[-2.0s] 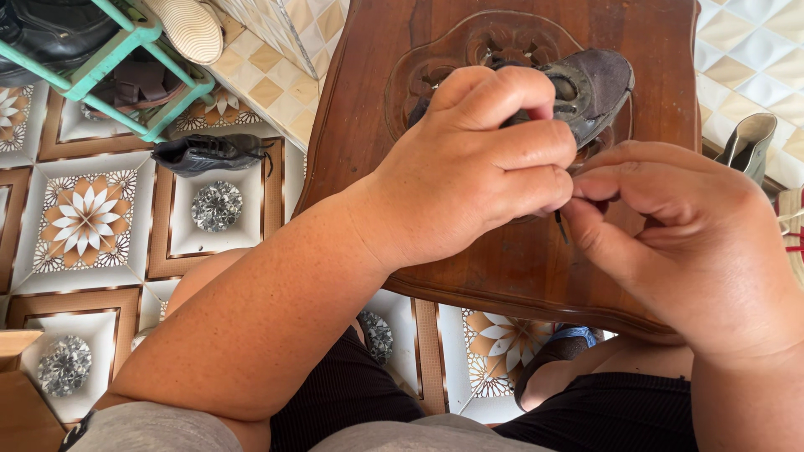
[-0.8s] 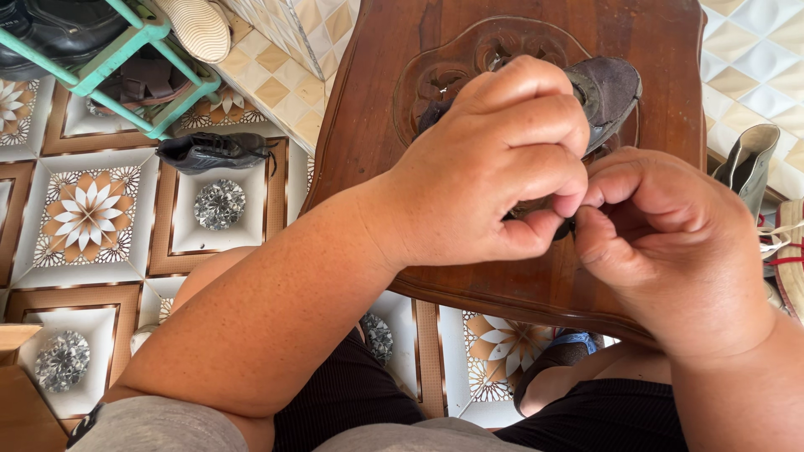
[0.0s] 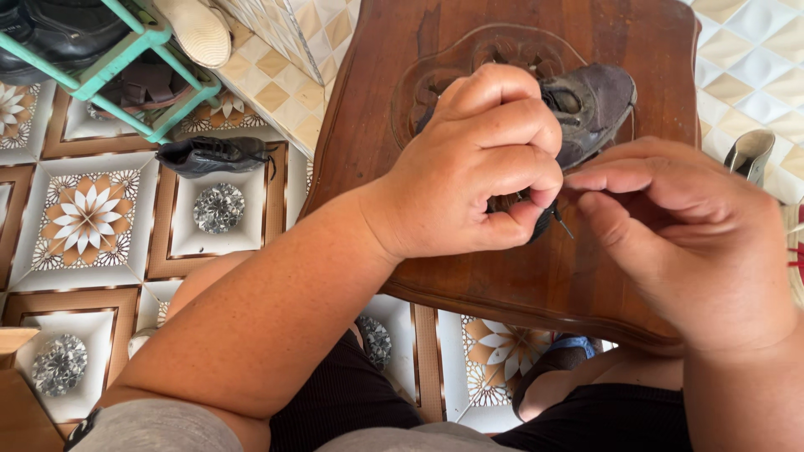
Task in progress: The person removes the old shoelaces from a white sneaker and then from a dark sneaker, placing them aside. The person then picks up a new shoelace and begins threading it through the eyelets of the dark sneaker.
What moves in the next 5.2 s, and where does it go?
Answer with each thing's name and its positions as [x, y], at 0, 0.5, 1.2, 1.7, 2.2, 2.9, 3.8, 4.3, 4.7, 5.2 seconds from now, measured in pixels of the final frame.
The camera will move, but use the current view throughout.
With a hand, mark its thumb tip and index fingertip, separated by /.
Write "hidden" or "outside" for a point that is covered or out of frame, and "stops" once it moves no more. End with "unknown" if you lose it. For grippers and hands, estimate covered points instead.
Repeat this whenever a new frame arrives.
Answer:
black shoelace: [546, 216] [556, 231] [560, 229] [566, 216] [567, 213] [563, 210] [575, 181] [570, 171] [569, 169] [569, 159]
left hand: [536, 199]/[531, 199] [548, 217]/[545, 213] [549, 213]/[560, 210] [566, 216]/[563, 197] [561, 221]/[563, 200] [550, 205]/[548, 194] [567, 193]/[548, 182] [549, 200]/[544, 191] [555, 190]/[548, 179] [549, 177]/[536, 184]
right hand: [588, 208]/[585, 190] [565, 227]/[582, 214] [568, 211]/[571, 211] [582, 197]/[576, 187] [582, 202]/[578, 190] [582, 201]/[572, 183] [582, 193]/[606, 193] [567, 200]/[580, 201] [565, 203]/[586, 201] [566, 181]/[591, 192]

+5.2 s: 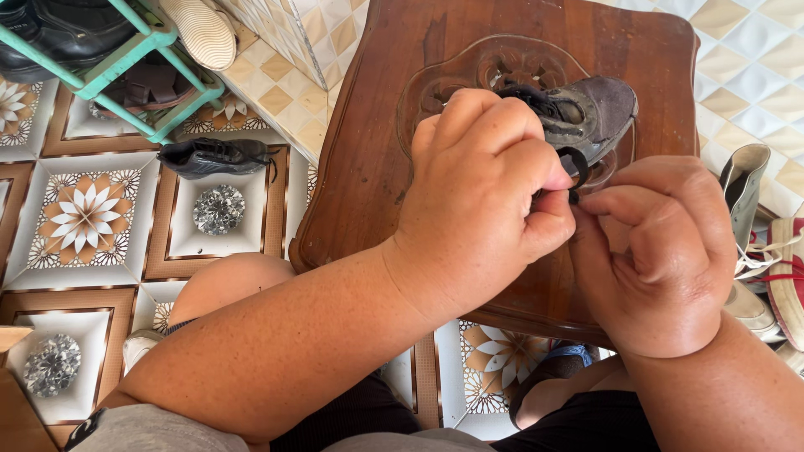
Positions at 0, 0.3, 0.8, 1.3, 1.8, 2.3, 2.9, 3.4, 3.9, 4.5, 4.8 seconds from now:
black shoelace: [577, 173] [577, 170] [560, 195] [553, 209] [569, 196] [589, 188] [593, 198] [591, 206] [591, 200] [590, 193] [586, 198]
left hand: [557, 190]/[544, 197] [560, 192]/[561, 186] [539, 210]/[527, 204] [540, 207]/[532, 204] [556, 172]/[546, 170] [575, 194]/[565, 199] [584, 204]/[580, 191] [577, 205]/[581, 193] [575, 207]/[569, 198] [577, 202]/[573, 200] [573, 198]/[567, 200]
right hand: [573, 194]/[598, 206] [575, 194]/[585, 196] [565, 210]/[563, 194] [562, 206]/[566, 214] [586, 204]/[586, 188] [601, 198]/[591, 192] [602, 202]/[606, 205] [596, 196]/[606, 207] [587, 199]/[600, 204] [602, 193]/[610, 202] [595, 197]/[600, 200]

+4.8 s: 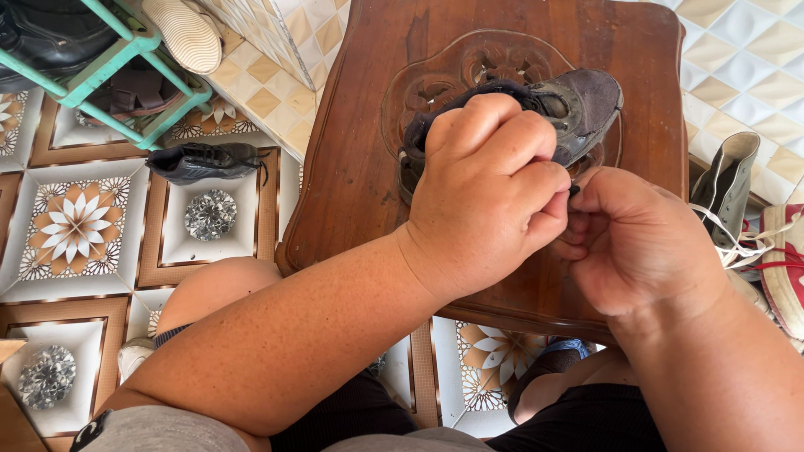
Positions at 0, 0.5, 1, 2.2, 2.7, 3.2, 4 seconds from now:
black shoelace: [573, 191] [539, 202] hidden [574, 182] stops
left hand: [560, 190]/[554, 193] [550, 210]/[544, 200] [554, 206]/[542, 205] [557, 183]/[554, 176] [569, 203]/[584, 181] [555, 178]/[554, 168] [562, 183]/[552, 173]
right hand: [583, 189]/[588, 193] [573, 197]/[587, 209] [577, 197]/[585, 204] [597, 197]/[597, 180] [583, 201]/[592, 207] [594, 182]/[592, 185] [587, 181]/[595, 186]

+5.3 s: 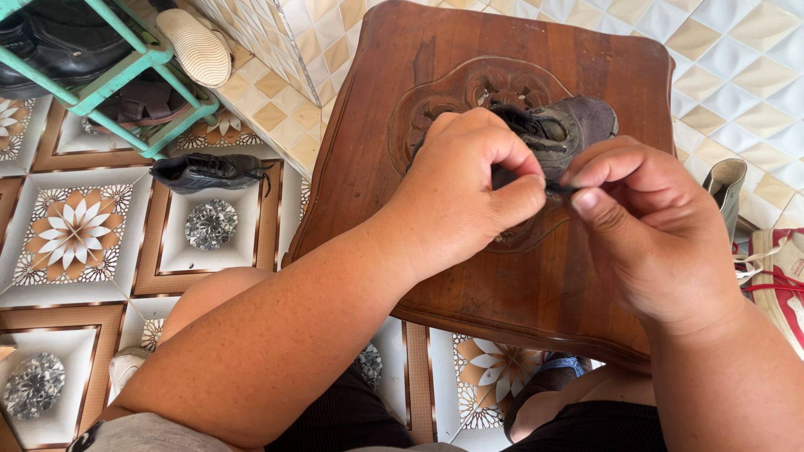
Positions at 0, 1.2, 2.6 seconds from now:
black shoelace: [557, 188] [544, 196] [491, 218]
dark gray sneaker: [543, 138] [543, 138] [497, 173]
left hand: [538, 193]/[527, 188] [538, 169]/[536, 174] [464, 233]/[460, 200]
right hand: [571, 195]/[576, 183] [561, 225]/[562, 222] [560, 151]/[561, 145]

